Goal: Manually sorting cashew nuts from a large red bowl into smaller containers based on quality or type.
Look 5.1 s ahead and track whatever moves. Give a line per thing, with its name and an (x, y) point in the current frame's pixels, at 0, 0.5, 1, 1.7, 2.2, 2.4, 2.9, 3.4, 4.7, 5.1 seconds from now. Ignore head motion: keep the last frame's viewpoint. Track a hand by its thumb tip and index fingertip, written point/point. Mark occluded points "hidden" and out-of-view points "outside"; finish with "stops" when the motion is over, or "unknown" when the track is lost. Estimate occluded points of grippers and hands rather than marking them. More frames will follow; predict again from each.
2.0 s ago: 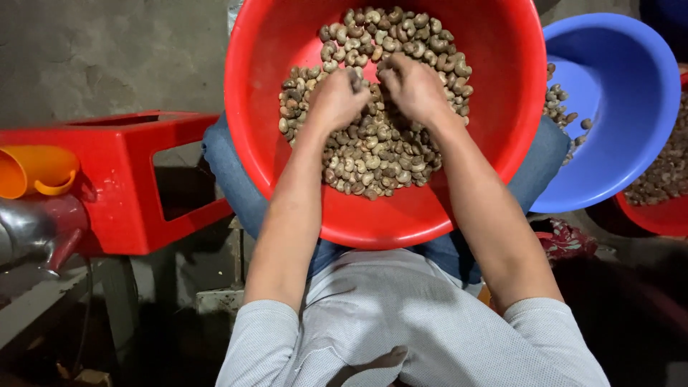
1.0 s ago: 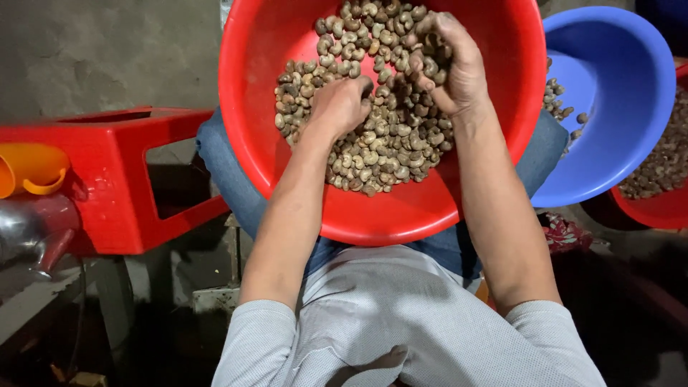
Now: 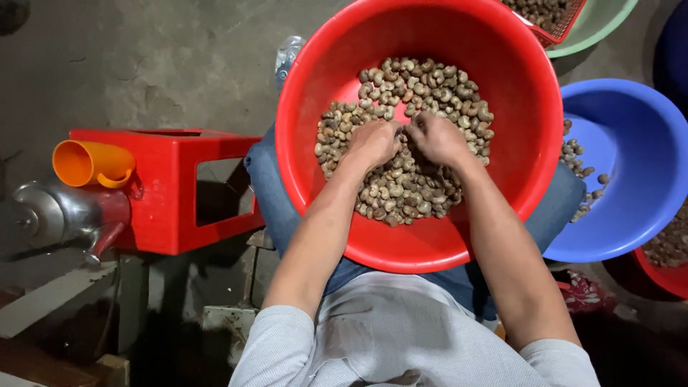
handful of cashew nuts: (453, 112) (449, 116) hidden hidden (441, 125) (409, 141) (431, 134) (593, 145) hidden hidden
left hand: (397, 144)/(397, 137) (399, 109)/(400, 104) (394, 96)/(391, 103) (386, 142)/(376, 135) (399, 123)/(391, 121) (411, 113)/(403, 100) (422, 113)/(426, 102) (406, 128)/(407, 122) (404, 164)/(398, 156) (390, 120)/(398, 113)
right hand: (411, 133)/(414, 128) (464, 82)/(448, 90) (395, 143)/(404, 140) (401, 146)/(411, 146) (440, 100)/(431, 107) (421, 107)/(397, 112) (448, 103)/(424, 108) (628, 128)/(605, 128) (564, 161)/(566, 151) (475, 161)/(476, 151)

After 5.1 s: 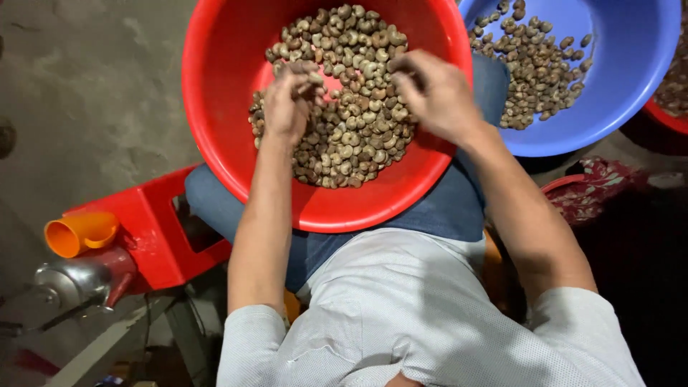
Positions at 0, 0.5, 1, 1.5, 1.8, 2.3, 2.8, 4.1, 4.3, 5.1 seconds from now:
handful of cashew nuts: hidden hidden hidden hidden (350, 71) hidden hidden (349, 95) (355, 80) hidden
left hand: (307, 78)/(313, 67) (325, 91)/(332, 89) (325, 92)/(327, 114) (281, 65)/(291, 58) (314, 85)/(311, 90) (329, 120)/(322, 116) (322, 114)/(318, 98) (325, 100)/(315, 82) (327, 103)/(318, 73) (295, 65)/(303, 63)
right hand: (399, 81)/(395, 69) (363, 99)/(366, 87) (350, 49)/(355, 53) (346, 80)/(350, 76) (342, 49)/(337, 53) (346, 70)/(361, 71) (347, 90)/(351, 83) (337, 75)/(332, 77) (347, 50)/(352, 76) (337, 109)/(351, 107)

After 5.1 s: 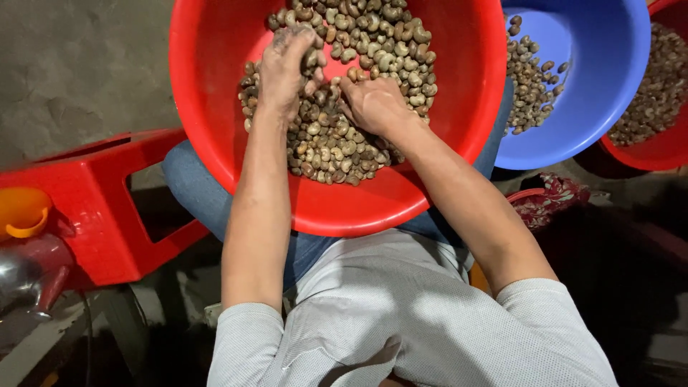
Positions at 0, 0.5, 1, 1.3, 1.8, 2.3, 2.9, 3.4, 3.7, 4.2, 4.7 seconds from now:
handful of cashew nuts: hidden hidden hidden hidden hidden (365, 82) (398, 64) (543, 80) (521, 101) hidden hidden
left hand: (310, 37)/(317, 36) (332, 84)/(327, 71) (329, 93)/(324, 77) (323, 86)/(323, 93) (323, 100)/(323, 99) (347, 59)/(342, 55) (346, 56)/(346, 48) (368, 117)/(365, 94) (365, 101)/(383, 84) (376, 100)/(381, 82) (344, 63)/(340, 45)
right hand: (339, 93)/(352, 92) (353, 61)/(348, 69) (349, 50)/(354, 56) (347, 70)/(352, 65) (353, 71)/(358, 65) (368, 42)/(352, 55) (417, 28)/(396, 36) (574, 59)/(543, 56) (546, 87)/(524, 84) (516, 32)/(515, 17) (384, 76)/(380, 62)

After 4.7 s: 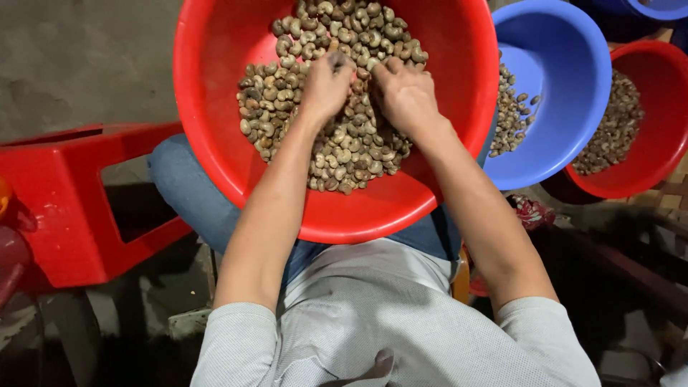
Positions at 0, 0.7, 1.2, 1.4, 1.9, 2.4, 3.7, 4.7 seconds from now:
left hand: (350, 69)/(345, 53) (359, 100)/(362, 81) (359, 107)/(360, 92) (361, 111)/(359, 92) (347, 79)/(354, 71) (339, 91)/(340, 94) (347, 34)/(347, 39) (343, 39)/(346, 46)
right hand: (386, 86)/(384, 72) (387, 61)/(387, 69) (371, 104)/(378, 91) (370, 103)/(381, 94) (369, 102)/(382, 99) (390, 53)/(389, 65) (378, 78)/(380, 57) (380, 78)/(393, 75)

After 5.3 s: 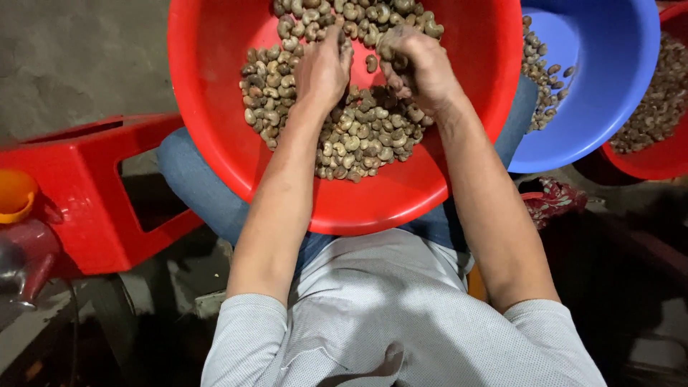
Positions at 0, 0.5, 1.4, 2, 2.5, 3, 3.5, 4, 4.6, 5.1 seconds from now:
handful of cashew nuts: (396, 62) hidden hidden (388, 64) (389, 67) (390, 70) (391, 73) (385, 84) (384, 91) (451, 49)
left hand: (348, 51)/(339, 26) (352, 35)/(345, 35) (311, 58)/(289, 35) (300, 44)/(303, 61) (309, 66)/(285, 36) (329, 70)/(337, 77) (327, 77)/(334, 96) (336, 86)/(332, 89) (384, 69)/(385, 54) (343, 28)/(343, 12)
right hand: (393, 45)/(383, 53) (369, 56)/(384, 46) (357, 52)/(363, 53) (380, 32)/(373, 37) (365, 99)/(364, 92) (360, 64)/(357, 71) (386, 32)/(380, 49) (393, 38)/(377, 61) (390, 42)/(369, 56) (488, 3)/(450, 19)

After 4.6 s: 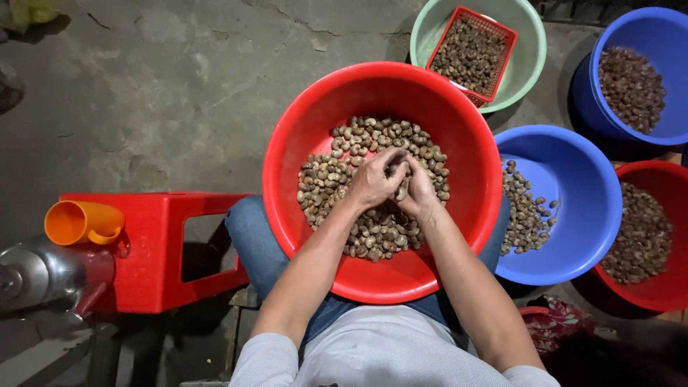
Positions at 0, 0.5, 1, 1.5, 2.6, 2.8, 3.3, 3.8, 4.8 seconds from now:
handful of cashew nuts: (401, 183) (451, 159) (538, 208) hidden hidden hidden hidden hidden hidden
left hand: (402, 166)/(404, 157) (378, 136)/(379, 128) (376, 153)/(379, 145) (381, 238)/(401, 212) (334, 154)/(335, 146) (345, 166)/(342, 148) (338, 160)/(342, 146) (328, 137)/(333, 144) (339, 182)/(332, 169)
right hand: (408, 152)/(392, 159) (475, 135)/(450, 141) (570, 203)/(546, 194) (537, 163)/(548, 156) (400, 162)/(398, 155) (386, 169)/(382, 158) (383, 173)/(383, 158) (359, 181)/(360, 176) (360, 169)/(360, 176)

